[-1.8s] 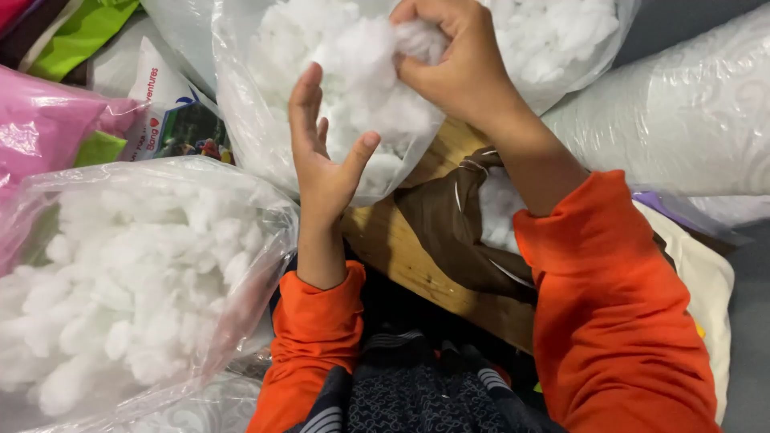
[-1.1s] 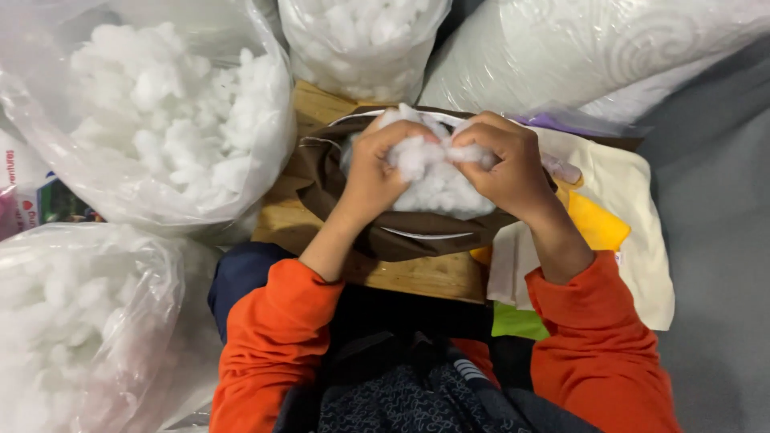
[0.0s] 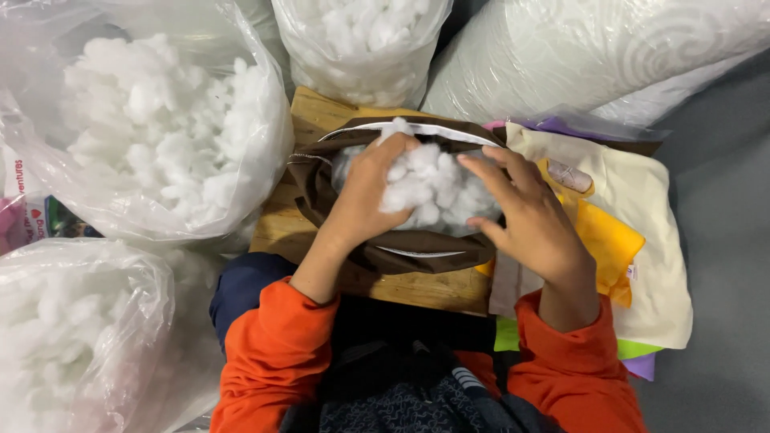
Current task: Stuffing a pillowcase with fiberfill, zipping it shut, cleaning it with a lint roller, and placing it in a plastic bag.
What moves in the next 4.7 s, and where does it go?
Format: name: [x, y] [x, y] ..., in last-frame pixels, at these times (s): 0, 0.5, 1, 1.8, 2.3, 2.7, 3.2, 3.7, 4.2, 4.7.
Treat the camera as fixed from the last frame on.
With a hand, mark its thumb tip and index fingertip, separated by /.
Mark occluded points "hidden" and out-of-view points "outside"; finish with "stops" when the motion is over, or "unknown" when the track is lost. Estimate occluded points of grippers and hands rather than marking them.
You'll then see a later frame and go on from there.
brown zippered pillowcase: [409, 204] [409, 204] [409, 204] [409, 204] [409, 204] [409, 204] [417, 197] [419, 184] [409, 181] [355, 189]
left hand: [425, 186]/[420, 155] [379, 169]/[383, 167] [435, 191]/[436, 147] [412, 207]/[427, 138] [380, 201]/[384, 151] [400, 218]/[409, 197] [332, 156]/[317, 185] [286, 119]/[301, 117] [240, 112]/[254, 107] [492, 279]/[501, 257]
right hand: [474, 221]/[464, 160] [495, 164]/[488, 169] [424, 177]/[436, 170] [425, 190]/[420, 184] [451, 184]/[461, 162] [449, 214]/[430, 205] [531, 208]/[519, 227] [580, 158]/[577, 161] [593, 150]/[588, 140] [560, 221]/[563, 184]

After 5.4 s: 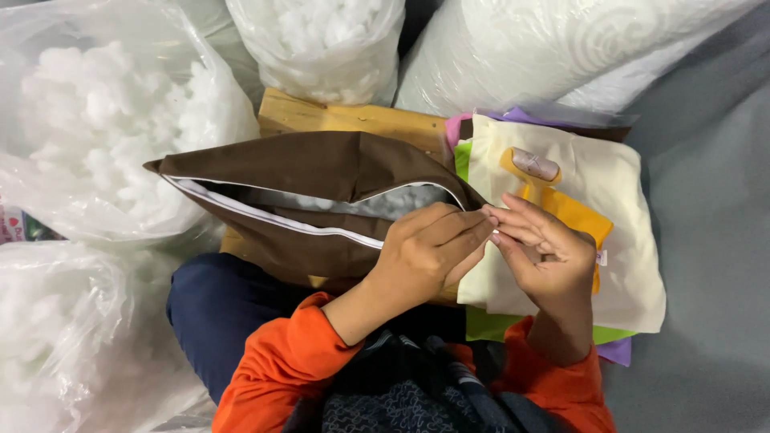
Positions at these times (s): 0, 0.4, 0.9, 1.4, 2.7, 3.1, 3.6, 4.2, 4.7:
brown zippered pillowcase: [325, 204] [301, 218] [361, 220] [394, 199] [369, 193] [361, 179] stops
left hand: [487, 229]/[491, 229] [434, 205]/[438, 219] [189, 187]/[164, 164] [351, 224]/[293, 151] [302, 203]/[283, 192] [380, 179]/[380, 136] [368, 184]/[362, 153] [355, 156]/[339, 123] [361, 180]/[356, 150]
right hand: [492, 234]/[504, 195] [491, 217]/[496, 218] [567, 209]/[578, 191] [439, 220]/[459, 184] [425, 209]/[451, 174] [376, 196]/[381, 153] [371, 180]/[373, 154] [392, 154]/[403, 127] [371, 173]/[379, 149]

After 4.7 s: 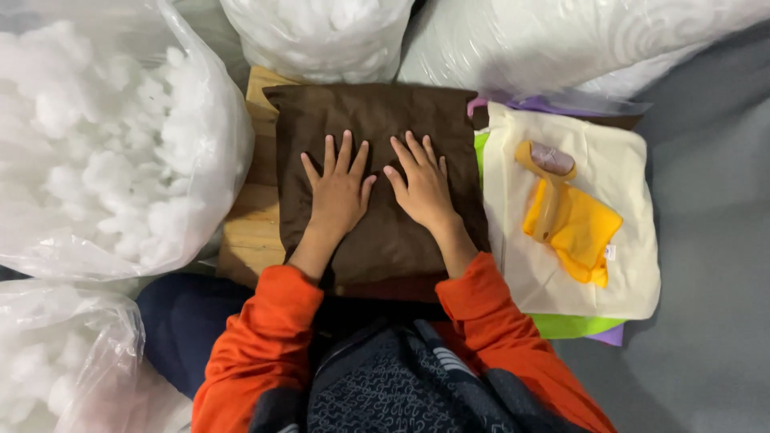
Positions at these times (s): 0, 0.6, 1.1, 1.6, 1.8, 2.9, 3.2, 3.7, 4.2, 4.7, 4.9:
brown zippered pillowcase: [379, 184] [379, 184] [383, 190] [417, 274] [414, 230] [383, 195] stops
left hand: [373, 177]/[367, 143] [386, 233]/[378, 194] [339, 264]/[281, 224] [249, 296]/[266, 246] [242, 185]/[258, 175] [376, 176]/[359, 140] [374, 152]/[367, 120] [372, 173]/[352, 133] [355, 218]/[323, 182] [358, 229]/[329, 196] [400, 231]/[389, 189]
right hand: [385, 170]/[392, 141] [385, 243]/[383, 209] [447, 263]/[427, 214] [636, 248]/[606, 199] [569, 144]/[559, 121] [382, 177]/[386, 139] [394, 153]/[393, 125] [402, 167]/[410, 135] [415, 216]/[427, 185] [398, 246]/[406, 212] [404, 227]/[418, 187]

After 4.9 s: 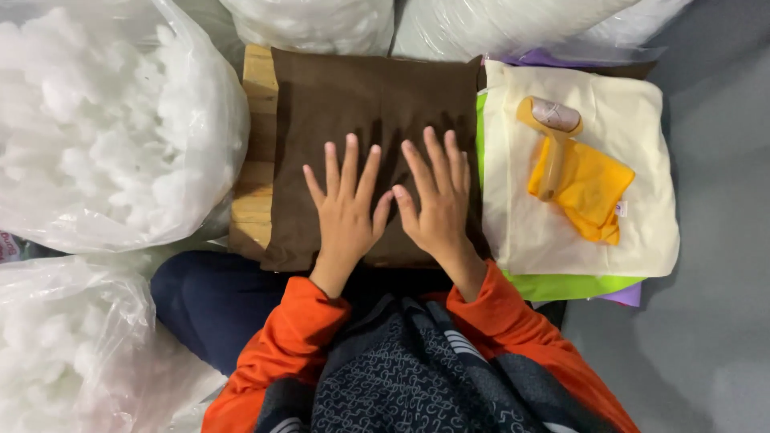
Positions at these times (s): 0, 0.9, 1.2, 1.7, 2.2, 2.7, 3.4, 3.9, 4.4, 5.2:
brown zippered pillowcase: [377, 161] [377, 161] [377, 161] [377, 161] [377, 161] [377, 161] [377, 161] [377, 161] [377, 161] [358, 166]
left hand: [393, 192]/[378, 148] [376, 135]/[357, 97] [375, 125]/[362, 88] [363, 165]/[348, 125] [373, 193]/[354, 156] [338, 215]/[305, 184] [384, 122]/[377, 77] [402, 107]/[409, 71] [349, 178]/[325, 140] [296, 170]/[250, 151]
right hand: [395, 186]/[405, 143] [391, 137]/[408, 98] [381, 121]/[388, 86] [397, 152]/[409, 119] [376, 196]/[380, 161] [406, 229]/[414, 193] [387, 128]/[384, 94] [395, 115]/[392, 78] [396, 179]/[399, 147] [506, 203]/[516, 189]

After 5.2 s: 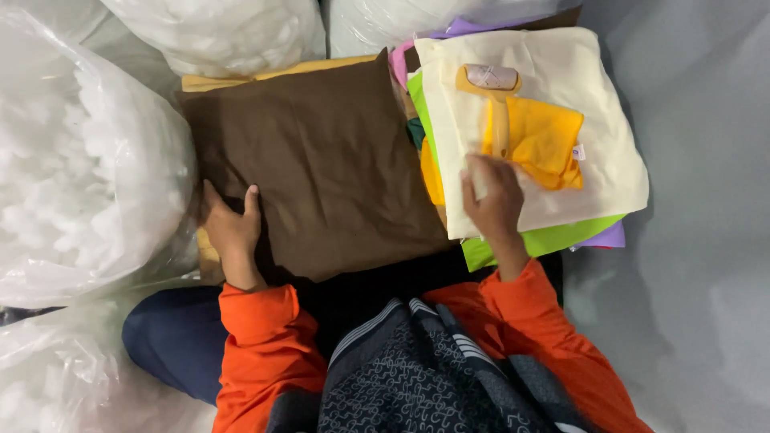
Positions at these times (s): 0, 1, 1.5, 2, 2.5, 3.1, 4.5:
brown zippered pillowcase: [313, 171] [291, 175] stops
yellow-handled lint roller: [493, 95] [254, 132] [243, 130] [320, 204] [243, 157] [307, 101] [366, 121]
left hand: [253, 187]/[203, 179] [263, 174]/[223, 175] [247, 172]/[236, 168] [238, 181]/[209, 182] [226, 187]/[195, 180] [338, 204]/[275, 157] [367, 224]/[333, 163]
right hand: [460, 173]/[466, 157] [274, 151]/[263, 133] [265, 149]/[254, 126] [350, 229]/[335, 202] [259, 180]/[243, 157] [321, 120]/[320, 97] [381, 137]/[378, 125]

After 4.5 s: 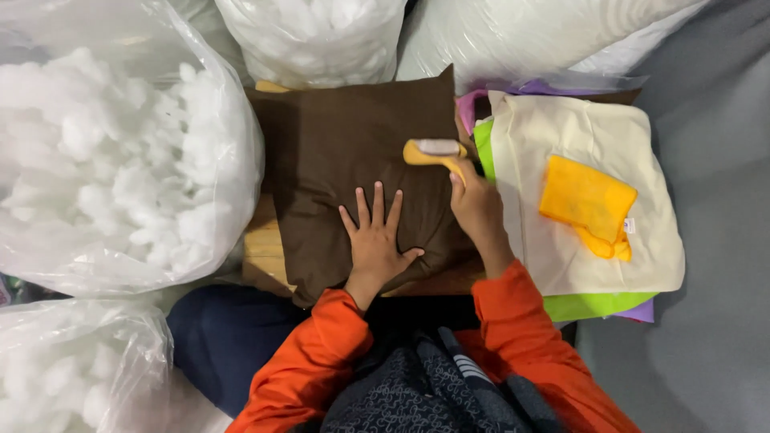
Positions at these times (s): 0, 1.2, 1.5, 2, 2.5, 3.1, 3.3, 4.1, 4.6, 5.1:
yellow-handled lint roller: [442, 156] [360, 213] [468, 236] [331, 258] [479, 256] [409, 228] [439, 242] [420, 221] [434, 222] [372, 196]
left hand: [419, 256]/[399, 191] [314, 222]/[283, 212] [297, 219]/[286, 197] [284, 211]/[261, 200] [283, 210]/[276, 223] [291, 237]/[278, 206] [294, 231]/[278, 209] [296, 237]/[280, 216] [298, 233]/[274, 219] [267, 215]/[241, 225]
right hand: [454, 175]/[451, 161] [387, 228]/[384, 218] [492, 248]/[494, 243] [358, 269]/[349, 261] [510, 275]/[495, 256] [437, 248]/[423, 227] [469, 259]/[452, 240] [444, 241]/[430, 221] [461, 240]/[449, 218] [395, 216]/[380, 197]

